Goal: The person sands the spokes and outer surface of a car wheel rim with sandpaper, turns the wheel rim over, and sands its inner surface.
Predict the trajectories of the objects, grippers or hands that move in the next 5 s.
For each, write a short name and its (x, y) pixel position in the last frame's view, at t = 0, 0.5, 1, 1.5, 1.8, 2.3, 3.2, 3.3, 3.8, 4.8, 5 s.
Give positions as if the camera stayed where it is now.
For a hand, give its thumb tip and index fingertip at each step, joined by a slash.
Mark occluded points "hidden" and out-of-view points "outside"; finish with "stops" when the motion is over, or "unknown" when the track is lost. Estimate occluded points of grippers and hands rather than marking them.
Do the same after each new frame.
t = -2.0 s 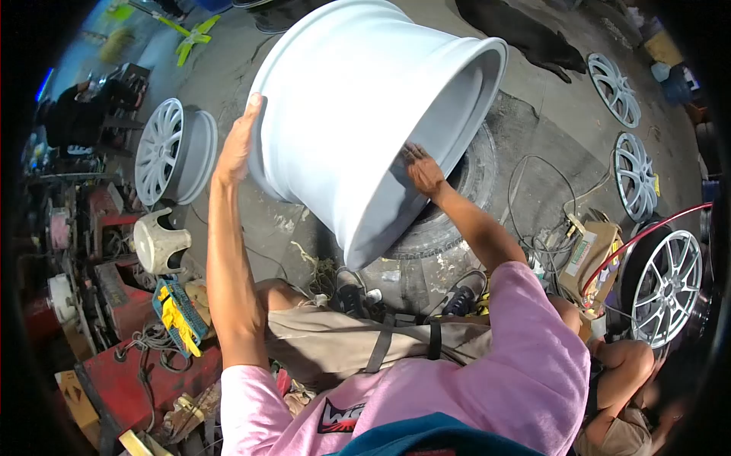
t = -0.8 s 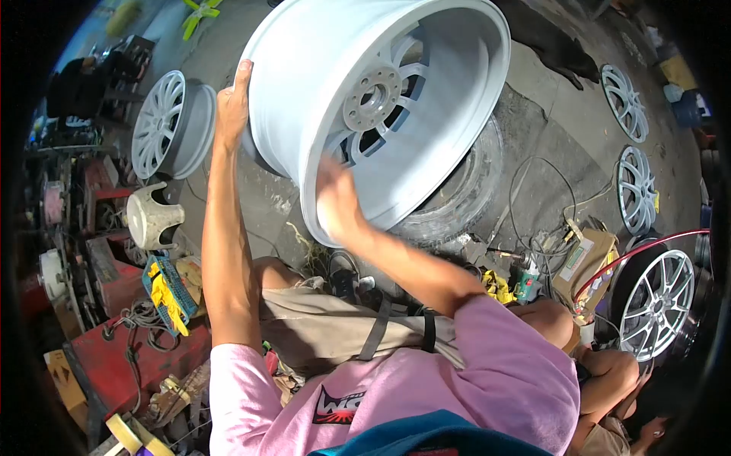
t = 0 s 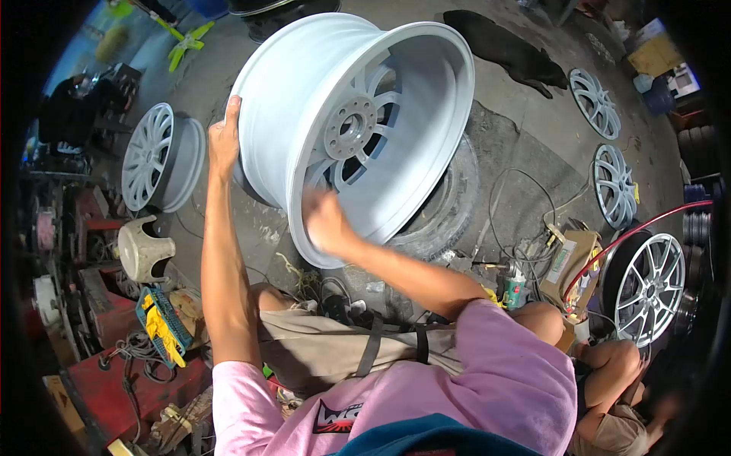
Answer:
light grey primed wheel rim: (352, 135) (351, 132) (351, 133) (349, 136) (349, 137) (354, 146) (422, 251) (422, 251) (390, 171) (383, 202) (362, 172)
folded piece of sandpaper: (313, 201) (415, 75) (332, 141) (456, 61) (335, 257) (353, 245) (448, 259) (448, 262) (447, 282) (364, 281) (343, 284)
left hand: (235, 100)/(246, 131) (236, 97)/(247, 128) (235, 96)/(251, 127) (242, 102)/(252, 132) (235, 101)/(242, 133) (250, 107)/(259, 140) (426, 288)/(409, 269) (419, 288)/(395, 267) (370, 276)/(361, 249) (393, 132)/(388, 94) (344, 99)/(335, 74)
right hand: (305, 194)/(295, 178) (422, 96)/(413, 79) (321, 157)/(310, 152) (461, 57)/(453, 46) (350, 263)/(333, 246) (360, 252)/(360, 249) (448, 259)/(445, 250) (448, 262)/(445, 255) (443, 285)/(446, 272) (367, 287)/(363, 279) (336, 284)/(333, 275)

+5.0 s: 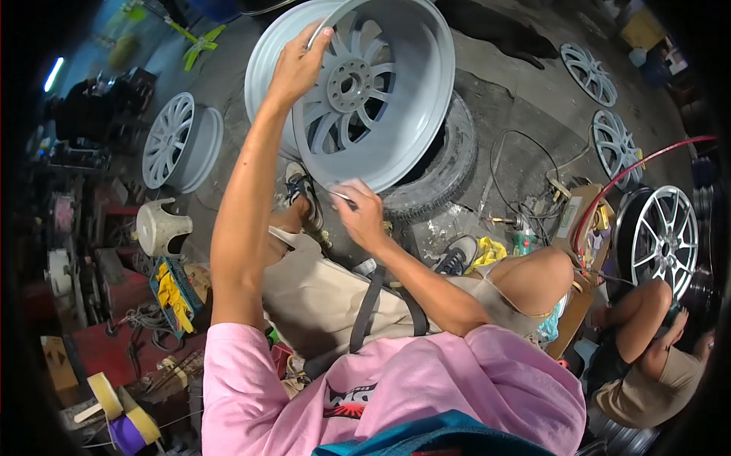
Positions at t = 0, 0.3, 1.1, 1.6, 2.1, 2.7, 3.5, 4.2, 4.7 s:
light grey primed wheel rim: (352, 85) (354, 86) (349, 75) (344, 68) (344, 67) (340, 67) (339, 75) (335, 71) (333, 78)
folded piece of sandpaper: (343, 197) (298, 71) (431, 138) (410, 1) outside outside (434, 103) (299, 93) (378, 165)
left hand: (334, 32)/(329, 24) (276, 22)/(291, 24) (283, 28)/(281, 23) (290, 26)/(292, 24) (250, 21)/(288, 27) (249, 20)/(287, 27) (291, 49)/(283, 23) (298, 31)/(293, 23) (301, 42)/(293, 27)
right hand: (336, 196)/(334, 189) (283, 77)/(288, 76) (429, 135)/(431, 136) outside outside outside (435, 116)/(434, 115) (297, 98)/(293, 101) (387, 177)/(371, 161)

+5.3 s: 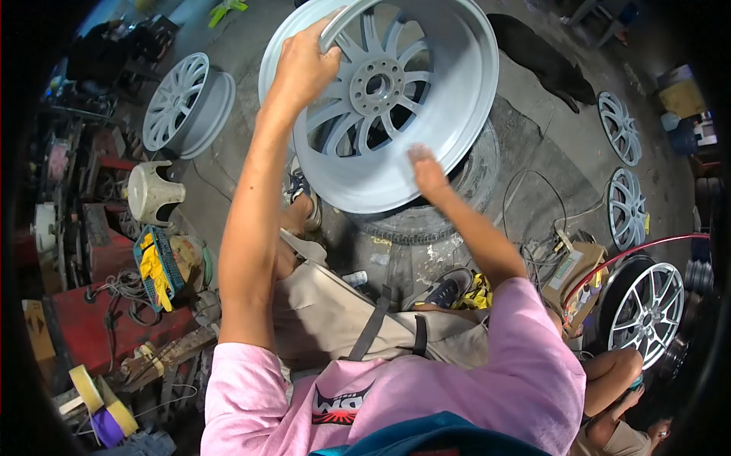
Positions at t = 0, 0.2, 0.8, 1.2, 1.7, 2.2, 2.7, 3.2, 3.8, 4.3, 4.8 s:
light grey primed wheel rim: (380, 93) (385, 93) (378, 89) (379, 84) (391, 94) (385, 98) (390, 94) (381, 95) (400, 119) (409, 117) (515, 220)
folded piece of sandpaper: (417, 154) (316, 125) (447, 130) (417, 124) (509, 59) (467, 52) (393, 176) (443, 170) (544, 179) (532, 216) (628, 236)
left hand: (336, 48)/(336, 17) (342, 48)/(344, 16) (330, 48)/(328, 18) (332, 43)/(327, 23) (370, 35)/(358, 19) (356, 65)/(361, 22) (360, 54)/(359, 19) (367, 69)/(374, 23) (328, 47)/(316, 23) (319, 48)/(310, 58) (486, 175)/(477, 140)
right hand: (411, 167)/(402, 153) (302, 118)/(298, 111) (450, 139)/(437, 127) (415, 136)/(410, 122) (519, 70)/(513, 48) (473, 49)/(465, 41) (399, 186)/(380, 175) (439, 178)/(441, 168) (561, 188)/(553, 164) (529, 228)/(538, 208) (622, 240)/(618, 231)

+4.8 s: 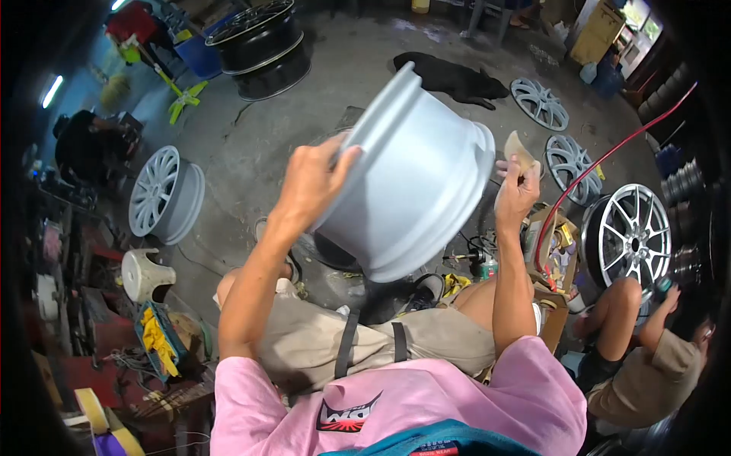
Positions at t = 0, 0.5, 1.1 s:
light grey primed wheel rim: (402, 177) (406, 197) (431, 195)
folded piece of sandpaper: (517, 152) (489, 124) (540, 170)
left hand: (356, 149)/(349, 136) (384, 173)/(393, 162) (318, 178)/(312, 179)
right hand: (513, 158)/(507, 154) (493, 134)/(486, 130) (540, 169)/(525, 161)

